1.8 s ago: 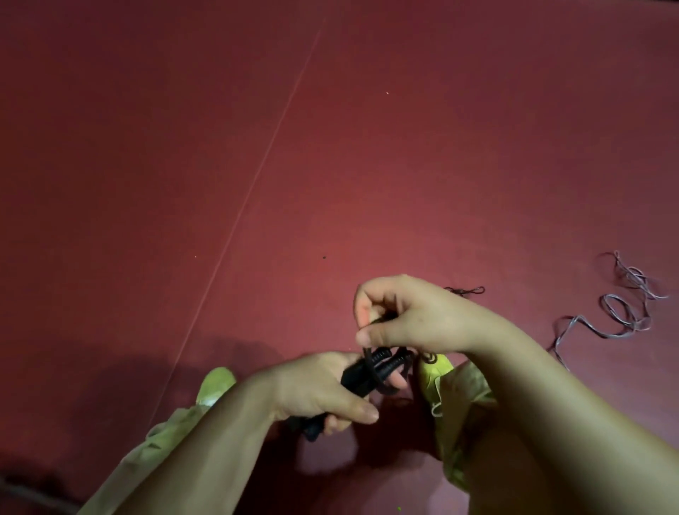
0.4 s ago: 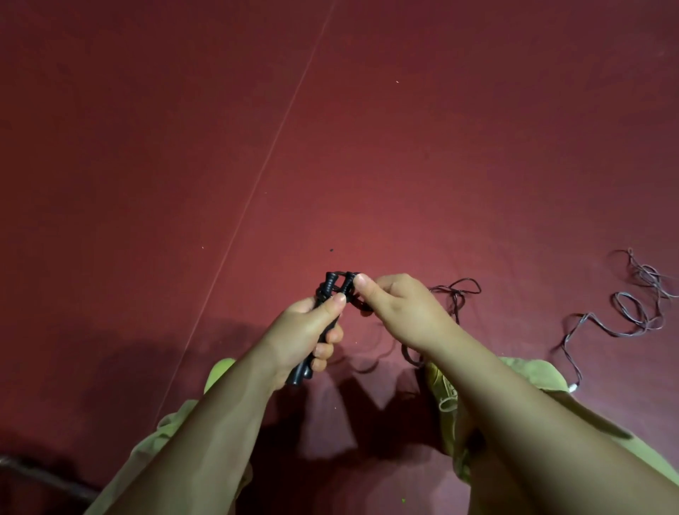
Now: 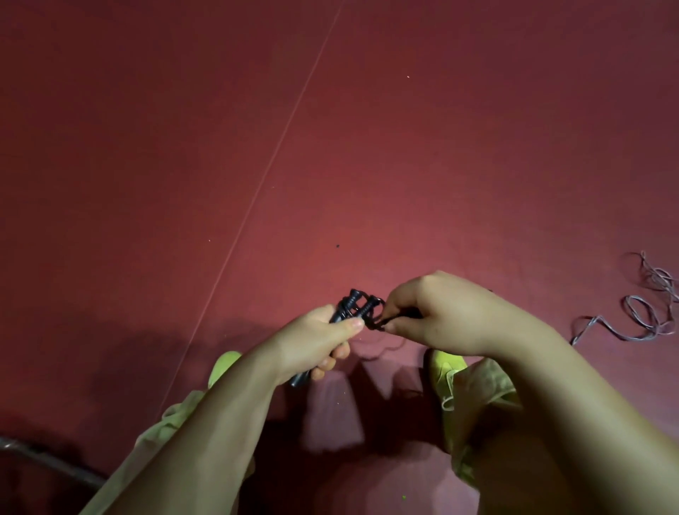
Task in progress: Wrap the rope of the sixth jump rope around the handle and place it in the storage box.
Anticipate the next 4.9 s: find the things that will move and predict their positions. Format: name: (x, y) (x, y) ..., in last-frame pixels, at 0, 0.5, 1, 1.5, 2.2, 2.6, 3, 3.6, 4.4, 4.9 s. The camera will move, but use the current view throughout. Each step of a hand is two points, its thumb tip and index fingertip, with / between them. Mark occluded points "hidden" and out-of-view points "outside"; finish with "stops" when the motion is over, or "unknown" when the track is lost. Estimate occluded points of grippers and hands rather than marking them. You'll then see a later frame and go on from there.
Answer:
black jump rope: (348, 312) (415, 371) (356, 300) (357, 291) (354, 309) (364, 296) (358, 287) (373, 304) (368, 292) (364, 294)
right hand: (381, 320)/(378, 321) (396, 339)/(401, 336) (367, 279)/(368, 308) (373, 270)/(385, 300) (362, 280)/(373, 320) (373, 274)/(363, 302) (371, 272)/(381, 317) (373, 276)/(378, 320) (382, 273)/(382, 323) (376, 272)/(368, 323)

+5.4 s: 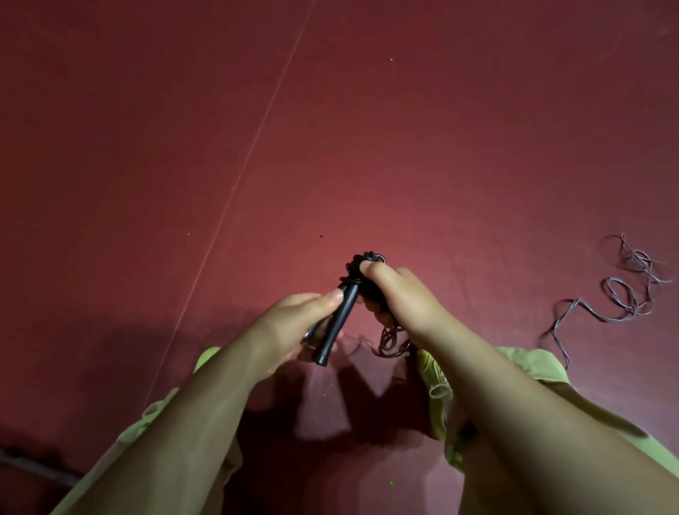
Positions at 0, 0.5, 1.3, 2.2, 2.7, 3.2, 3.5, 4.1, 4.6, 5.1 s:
black jump rope: (351, 287) (346, 276) (346, 298) (347, 282) (342, 280) (344, 288) (356, 279) (344, 278) (341, 275) (350, 286)
left hand: (344, 287)/(347, 315) (326, 273)/(351, 323) (347, 306)/(321, 316) (329, 279)/(350, 326) (330, 282)/(330, 320) (350, 310)/(329, 314) (325, 273)/(375, 335) (326, 274)/(349, 324) (325, 273)/(329, 316) (352, 298)/(328, 303)
right hand: (360, 263)/(358, 299) (355, 251)/(349, 301) (347, 269)/(353, 318) (355, 265)/(367, 313) (349, 266)/(348, 314) (349, 281)/(350, 307) (364, 277)/(348, 298) (358, 267)/(360, 300) (352, 272)/(360, 308) (355, 260)/(360, 301)

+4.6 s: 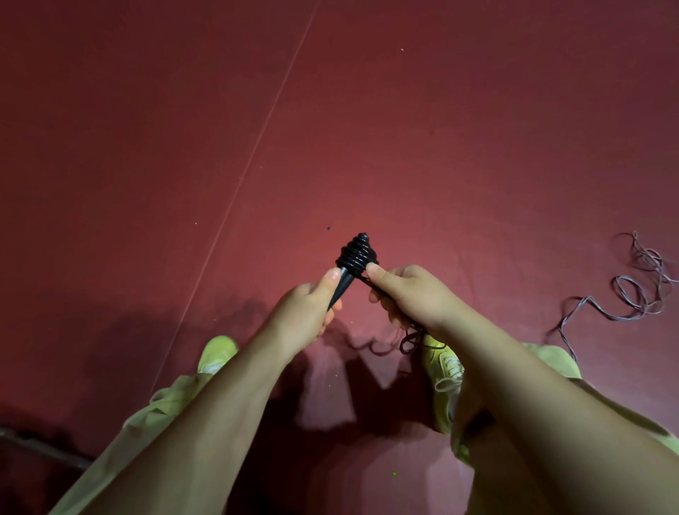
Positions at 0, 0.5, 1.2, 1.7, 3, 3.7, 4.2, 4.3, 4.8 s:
black jump rope: (352, 265) (362, 276) (428, 276) hidden hidden hidden hidden hidden hidden
left hand: (337, 263)/(339, 306) (363, 288)/(339, 293) (397, 257)/(438, 345) unknown
right hand: (364, 263)/(372, 299) (368, 250)/(371, 292) (455, 244)/(412, 286) unknown

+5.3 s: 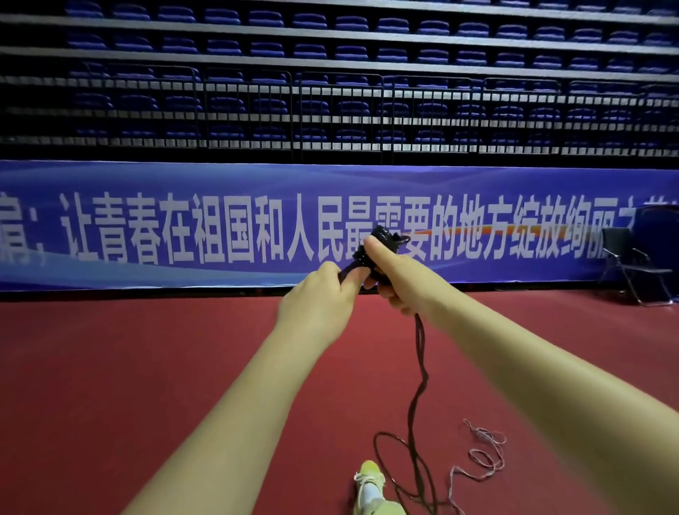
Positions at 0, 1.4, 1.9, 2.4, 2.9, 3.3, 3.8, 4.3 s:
black jump rope: (366, 260) (368, 272) (406, 301) (403, 318) (377, 314) (378, 310) (399, 313) (403, 321)
left hand: (363, 261)/(338, 286) (334, 255)/(336, 308) (383, 302)/(372, 321) (377, 308)/(430, 370) (354, 308)/(388, 360) (347, 303)/(343, 343) (396, 331)/(377, 336) (380, 315)/(413, 384)
right hand: (359, 238)/(367, 283) (378, 272)/(383, 310) (418, 289)/(419, 305) (415, 296)/(389, 319) (393, 290)/(394, 351) (397, 297)/(407, 352) (406, 304)/(404, 327) (412, 308)/(411, 345)

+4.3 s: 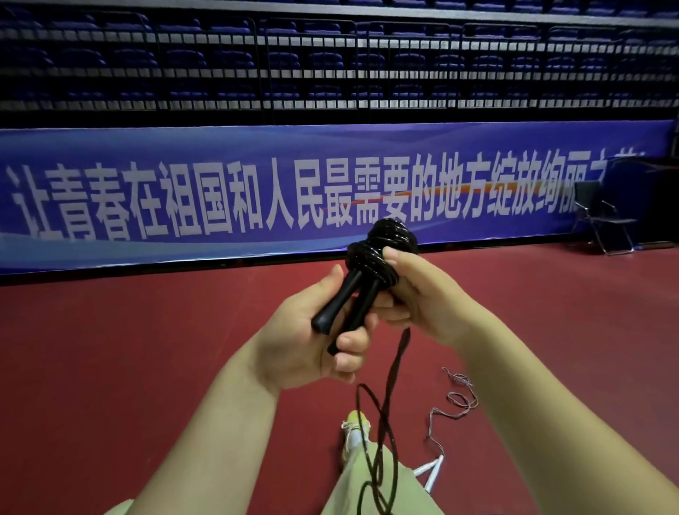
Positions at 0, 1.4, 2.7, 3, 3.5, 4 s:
black jump rope: (369, 265) (387, 273) (373, 276) (379, 281) (391, 283) (377, 276)
left hand: (345, 260)/(379, 325) (345, 270)/(416, 323) (366, 286)/(345, 306) (377, 299)/(376, 329) (369, 277)/(415, 343) (365, 274)/(383, 329)
right hand: (378, 252)/(378, 290) (393, 255)/(373, 283) (370, 263)/(376, 290) (386, 277)/(362, 290) (400, 265)/(379, 303) (402, 263)/(393, 313)

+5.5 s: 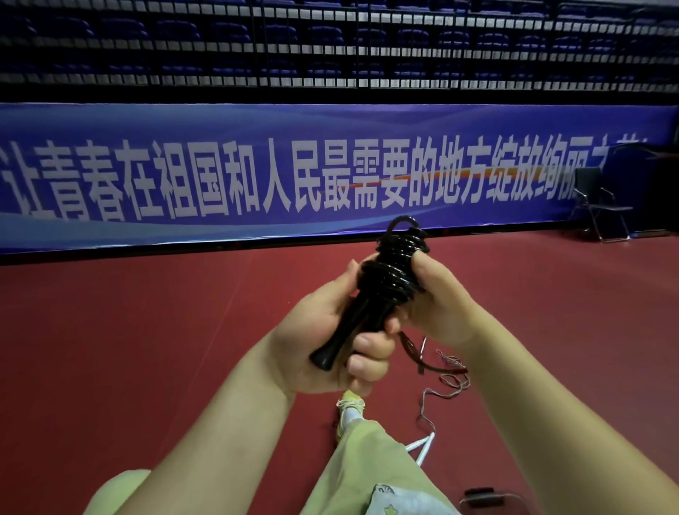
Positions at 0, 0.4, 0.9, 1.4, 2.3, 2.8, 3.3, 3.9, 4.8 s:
black jump rope: (385, 281) (371, 278) (382, 283) (387, 279) (381, 287) (374, 281) (370, 309) (365, 290) (321, 270)
left hand: (363, 256)/(400, 329) (356, 260)/(375, 316) (374, 278)/(377, 320) (396, 306)/(377, 321) (358, 292)/(390, 341) (371, 292)/(350, 329) (371, 322)/(334, 323) (363, 312)/(356, 315) (326, 293)/(322, 249)
right hand: (415, 251)/(362, 281) (380, 256)/(387, 314) (378, 264)/(384, 298) (396, 261)/(384, 298) (385, 273)/(390, 299) (387, 273)/(395, 321) (373, 270)/(387, 303) (367, 281)/(372, 307) (400, 314)/(420, 330)

